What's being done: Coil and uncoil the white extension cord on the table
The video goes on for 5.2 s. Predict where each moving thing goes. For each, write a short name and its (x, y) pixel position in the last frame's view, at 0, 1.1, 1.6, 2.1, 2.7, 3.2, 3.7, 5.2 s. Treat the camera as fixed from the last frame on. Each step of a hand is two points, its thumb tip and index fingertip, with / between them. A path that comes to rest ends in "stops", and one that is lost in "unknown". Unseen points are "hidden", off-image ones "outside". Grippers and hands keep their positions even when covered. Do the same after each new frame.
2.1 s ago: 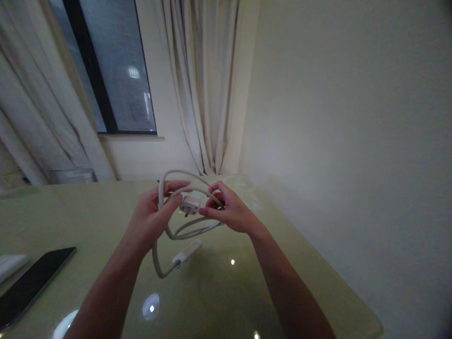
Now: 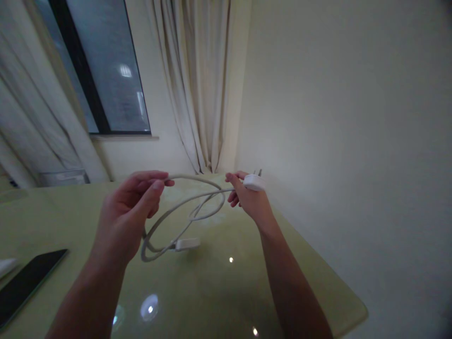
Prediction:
white extension cord: (192, 215) (205, 212) (210, 204) (180, 204) (176, 201) (173, 196) (167, 197) (203, 214)
left hand: (164, 182)/(165, 176) (178, 199)/(173, 210) (151, 180)/(152, 168) (132, 180)/(130, 162) (128, 178)/(125, 159) (125, 176)/(122, 160) (117, 177)/(116, 157) (182, 187)/(188, 192)
right hand: (226, 173)/(225, 183) (219, 175)/(219, 176) (274, 159)/(268, 159) (238, 185)/(237, 188) (213, 213)/(214, 221) (233, 170)/(225, 177) (173, 236)/(173, 236) (207, 179)/(196, 187)

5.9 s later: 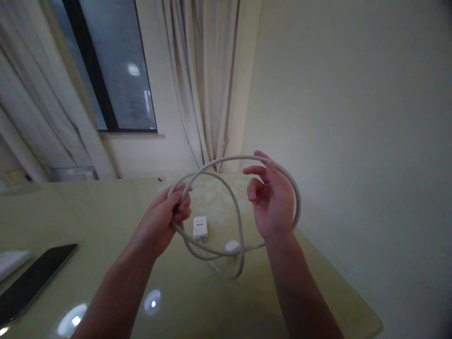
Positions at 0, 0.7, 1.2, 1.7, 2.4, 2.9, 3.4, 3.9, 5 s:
white extension cord: (227, 217) (212, 229) (218, 224) (204, 230) (205, 227) (215, 225) (216, 226) (216, 227) (192, 217)
left hand: (190, 188)/(190, 192) (193, 192)/(196, 191) (191, 189)/(192, 195) (176, 186)/(180, 191) (176, 212)/(174, 215) (185, 220)/(187, 207) unknown
right hand: (269, 161)/(254, 156) (220, 179)/(212, 182) (247, 168)/(235, 166) (249, 166)/(238, 188) (238, 172)/(227, 187) (257, 167)/(243, 174) unknown

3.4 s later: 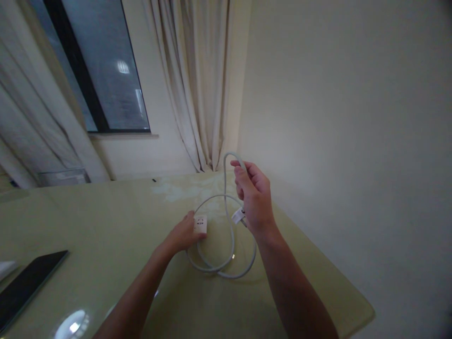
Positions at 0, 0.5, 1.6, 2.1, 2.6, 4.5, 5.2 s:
white extension cord: (211, 225) (212, 226) (185, 218) (172, 219) (195, 218) (135, 255) (177, 224)

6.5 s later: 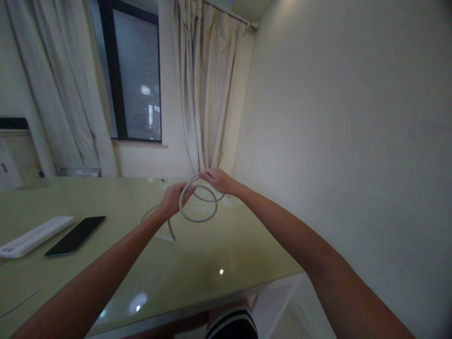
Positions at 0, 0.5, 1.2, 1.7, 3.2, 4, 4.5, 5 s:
white extension cord: (188, 203) (197, 204) (208, 192) (218, 196) (217, 197) (209, 210) (206, 215) (204, 212)
left hand: (197, 190)/(192, 196) (194, 196)/(196, 181) (188, 222)/(181, 228) (204, 224)/(194, 230) (179, 213)/(176, 219) (216, 216)/(218, 216) (211, 217)/(198, 215) (196, 196)/(193, 206)
right hand: (197, 175)/(206, 181) (194, 193)/(200, 185) (230, 161)/(236, 171) (227, 161)/(233, 172) (226, 176)/(231, 184) (195, 204)/(208, 206) (206, 194)/(214, 200) (211, 190)/(214, 194)

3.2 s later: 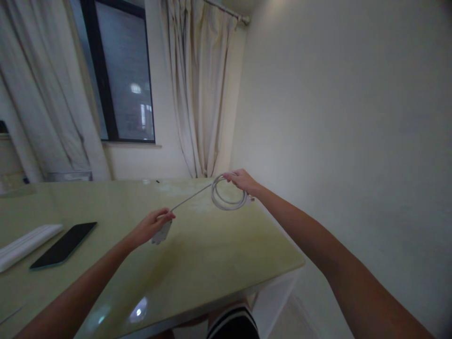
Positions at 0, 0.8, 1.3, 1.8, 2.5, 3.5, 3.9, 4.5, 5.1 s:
white extension cord: (214, 196) (207, 209) (203, 215) (201, 212) (213, 199) (228, 198) stops
left hand: (175, 215)/(172, 220) (213, 216)/(216, 215) (209, 216)/(195, 215) (192, 196)/(189, 207) (186, 216)/(183, 215) (187, 225)/(187, 228) (184, 231)/(187, 230) unknown
right hand: (222, 174)/(227, 182) (191, 205)/(205, 205) (202, 193)/(211, 199) (207, 189)/(211, 193) (201, 177)/(210, 185) (179, 215)/(178, 208) (176, 230)/(175, 219) (179, 224)/(178, 217) (186, 217)/(184, 218)

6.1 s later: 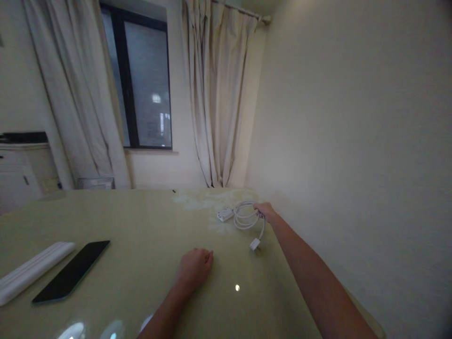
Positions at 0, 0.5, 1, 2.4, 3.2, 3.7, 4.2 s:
white extension cord: (244, 218) (212, 202) (210, 207) (225, 212) (204, 216) (206, 217) (189, 226)
left hand: (211, 251)/(207, 266) (197, 238)/(197, 241) (200, 210)/(186, 198) (171, 202)/(169, 210) (217, 197)/(218, 201) (179, 183)/(178, 179) (181, 183)/(178, 179)
right hand: (251, 199)/(254, 198) (217, 177)/(222, 178) (224, 184)/(222, 185) (260, 170)/(264, 171) (229, 175)/(233, 174) (249, 172)/(249, 170) (230, 192)/(223, 204)

